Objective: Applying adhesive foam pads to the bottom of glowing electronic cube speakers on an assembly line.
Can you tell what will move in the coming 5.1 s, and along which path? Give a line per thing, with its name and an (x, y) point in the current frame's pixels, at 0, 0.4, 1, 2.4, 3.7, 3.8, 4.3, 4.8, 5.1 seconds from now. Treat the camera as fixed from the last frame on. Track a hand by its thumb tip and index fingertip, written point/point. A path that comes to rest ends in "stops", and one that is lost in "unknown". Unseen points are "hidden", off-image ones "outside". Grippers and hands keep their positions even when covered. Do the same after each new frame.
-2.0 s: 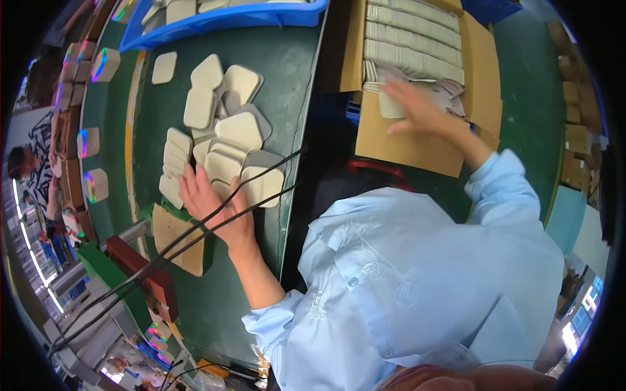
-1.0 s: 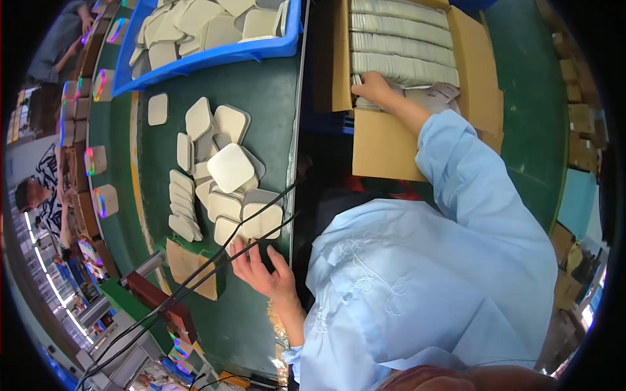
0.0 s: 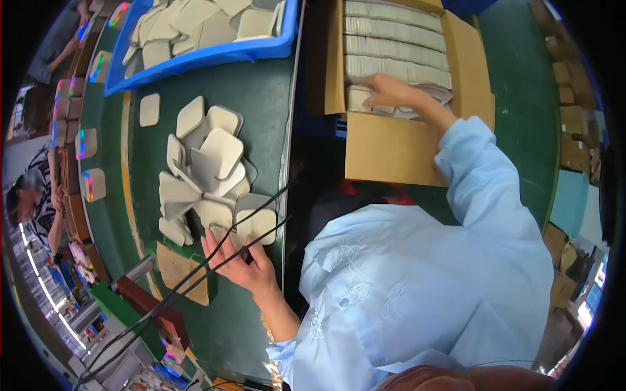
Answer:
stack of white foam pads: (359, 99) (357, 102) (355, 100) (176, 157) stops
stack of white foam pads: hidden hidden hidden hidden (365, 101) (365, 103) (363, 99) (156, 175) (146, 173)
crumpled white packing paper: (432, 96) (432, 96) (432, 96) (432, 96) (432, 96) (432, 96) (432, 96) (432, 96) (401, 97)
left hand: (248, 237)/(224, 231) (247, 237)/(228, 232) (246, 238)/(228, 232) (241, 234)/(225, 228) (243, 234)/(234, 224) (245, 233)/(234, 226) (243, 239)/(232, 230) (234, 237)/(199, 236) (240, 254)/(226, 247)
right hand: (366, 107)/(367, 91) (354, 115)/(362, 93) (359, 110)/(347, 90) (360, 112)/(360, 108) (371, 103)/(388, 99) (372, 104)/(387, 98) (369, 101)/(369, 88) (192, 156)/(191, 93) (387, 121)/(387, 117)

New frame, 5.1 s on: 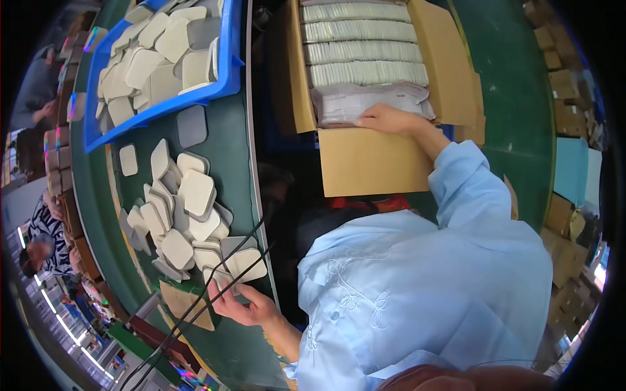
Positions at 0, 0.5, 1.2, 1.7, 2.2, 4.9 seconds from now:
crumpled white packing paper: (372, 103) (363, 104) (313, 359) (326, 383) hidden hidden
left hand: (234, 285)/(220, 281) (253, 293)/(244, 288) (315, 345)/(300, 339) (312, 339)/(292, 338) (272, 247)/(232, 241) unknown
right hand: (362, 128)/(362, 123) (383, 89)/(382, 85) (284, 299)/(254, 295) (231, 223)/(203, 236) (196, 255)/(168, 235) (258, 296)/(238, 301)

